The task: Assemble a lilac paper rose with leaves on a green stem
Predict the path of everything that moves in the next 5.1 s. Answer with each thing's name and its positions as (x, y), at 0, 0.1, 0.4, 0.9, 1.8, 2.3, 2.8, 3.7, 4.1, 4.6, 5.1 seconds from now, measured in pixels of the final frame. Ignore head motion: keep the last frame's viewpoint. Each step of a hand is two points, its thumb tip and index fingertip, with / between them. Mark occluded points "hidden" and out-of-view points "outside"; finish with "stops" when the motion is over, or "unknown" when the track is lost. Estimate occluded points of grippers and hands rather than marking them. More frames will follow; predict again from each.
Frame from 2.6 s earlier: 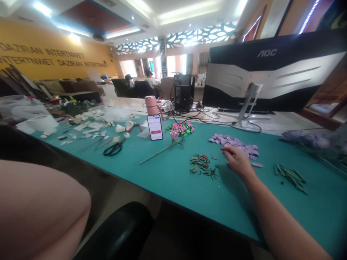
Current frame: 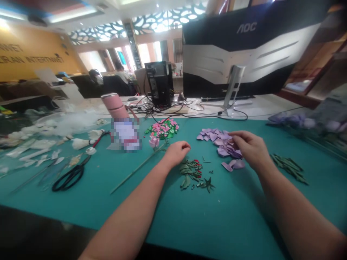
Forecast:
small purple flower core: hidden hidden hidden hidden hidden hidden hidden (201, 155) (184, 145) (213, 166) (198, 149)
left hand: (189, 149)/(191, 150) (189, 152)/(191, 153) (194, 157)/(193, 159) (191, 161)/(192, 158) (194, 158)/(196, 158) (197, 160)/(197, 158) (197, 158)/(198, 157) (203, 149)/(201, 151) (184, 139)/(183, 139) (211, 169)/(217, 168) (200, 152)/(205, 151)
right hand: (233, 138)/(228, 136) (227, 141)/(221, 139) (208, 157)/(202, 154) (231, 142)/(225, 141) (249, 141)/(240, 139) unknown

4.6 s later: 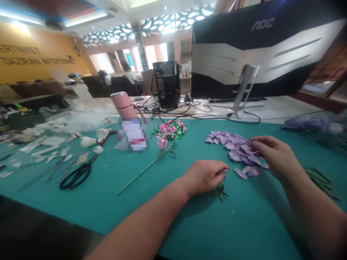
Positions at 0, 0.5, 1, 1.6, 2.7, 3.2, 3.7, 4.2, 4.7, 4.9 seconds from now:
small purple flower core: (226, 170) (209, 152) (201, 151) (221, 157) (225, 153) (220, 148) (219, 148) stops
left hand: (223, 174)/(230, 173) (211, 155)/(216, 154) (197, 152)/(197, 152) (215, 155)/(217, 156) (233, 149)/(224, 151) (224, 148)/(219, 147) (223, 149)/(220, 149) (219, 147)/(217, 149) stops
right hand: (249, 143)/(249, 141) (266, 138)/(261, 135) (260, 154)/(262, 155) (258, 148)/(256, 147) (233, 147)/(229, 145) (276, 142)/(265, 138) (258, 136)/(253, 136) (244, 138)/(247, 135) (255, 126)/(253, 129) (244, 125)/(246, 128)

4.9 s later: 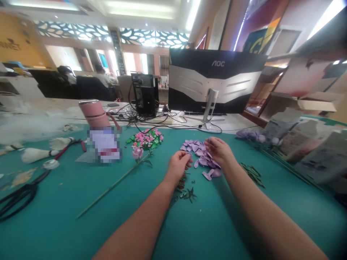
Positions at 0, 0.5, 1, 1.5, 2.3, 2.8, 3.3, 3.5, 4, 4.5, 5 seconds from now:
small purple flower core: (189, 155) (187, 153) (189, 153) (191, 155) (191, 155) (192, 155) (192, 157) (192, 154) (192, 156) (186, 157) (184, 162)
left hand: (191, 155)/(190, 157) (188, 154)/(189, 152) (188, 155)/(190, 153) (190, 156)/(193, 153) (190, 155)/(193, 152) (190, 155)/(194, 152) (196, 159)/(195, 154) (193, 157)/(194, 154) (194, 158)/(193, 156) (187, 157)/(185, 156) (187, 164)/(185, 160)
right hand: (208, 137)/(210, 140) (196, 150)/(194, 149) (191, 156)/(194, 155) (193, 156)/(194, 155) (194, 156)/(195, 156) (193, 156)/(195, 157) (193, 159)/(195, 158) (192, 159)/(194, 154) (192, 158)/(192, 155) (189, 156)/(187, 154) (183, 165)/(182, 160)

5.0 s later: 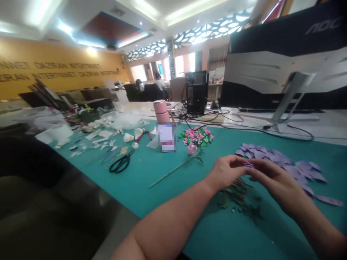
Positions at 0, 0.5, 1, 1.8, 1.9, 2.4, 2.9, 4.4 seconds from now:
small purple flower core: (248, 166) (245, 172) (249, 169) (239, 164) (246, 167) (249, 158) (238, 163) (228, 158)
left hand: (254, 170)/(249, 164) (216, 156)/(215, 156) (161, 131)/(158, 130) (182, 127)/(181, 129) (213, 143)/(213, 142) (248, 159)/(245, 159) (239, 159)/(241, 156) (234, 163)/(232, 157)
right hand: (247, 169)/(244, 162) (246, 171)/(242, 165) (251, 169)/(246, 164) (247, 168)/(244, 163) (247, 168)/(243, 161) (253, 163)/(251, 159) (249, 169)/(243, 168) (310, 170)/(303, 168)

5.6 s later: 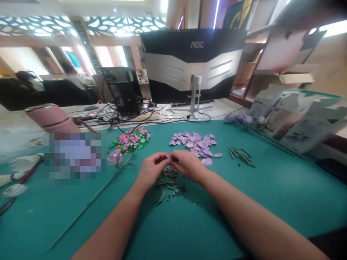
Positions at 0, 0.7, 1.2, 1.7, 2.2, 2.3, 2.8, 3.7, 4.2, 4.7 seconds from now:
small purple flower core: (168, 157) (161, 154) (165, 157) (168, 162) (166, 158) (166, 157) (169, 158) stops
lilac petal: (170, 157) (164, 155) (167, 158) (170, 166) (169, 161) (169, 160) (171, 159) stops
left hand: (170, 159)/(170, 156) (164, 152)/(166, 150) (167, 155)/(169, 153) (171, 162)/(173, 159) (169, 159)/(172, 155) (169, 158)/(172, 154) (173, 161)/(174, 155) stops
right hand: (172, 161)/(173, 162) (200, 165)/(199, 164) (180, 155)/(177, 152) (172, 160)/(175, 156) (173, 160)/(174, 155) (173, 158)/(173, 155) (169, 161)/(171, 157) stops

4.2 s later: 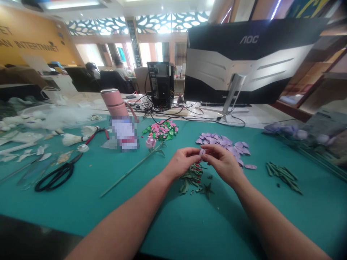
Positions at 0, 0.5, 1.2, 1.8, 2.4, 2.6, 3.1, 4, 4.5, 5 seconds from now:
small purple flower core: (201, 153) (201, 154) hidden hidden (184, 157) (184, 157) (184, 157) (193, 154) stops
left hand: (204, 158)/(205, 153) (206, 157)/(204, 154) (206, 160)/(201, 163) (203, 155)/(203, 156) (184, 148)/(185, 146) (186, 158)/(184, 153) (186, 160)/(185, 157) (198, 158)/(199, 152) stops
right hand: (201, 155)/(201, 149) (201, 156)/(201, 151) (202, 158)/(202, 158) (201, 157)/(202, 155) (205, 152)/(202, 149) (205, 154)/(203, 151) (204, 157)/(207, 154) (201, 155)/(203, 154) stops

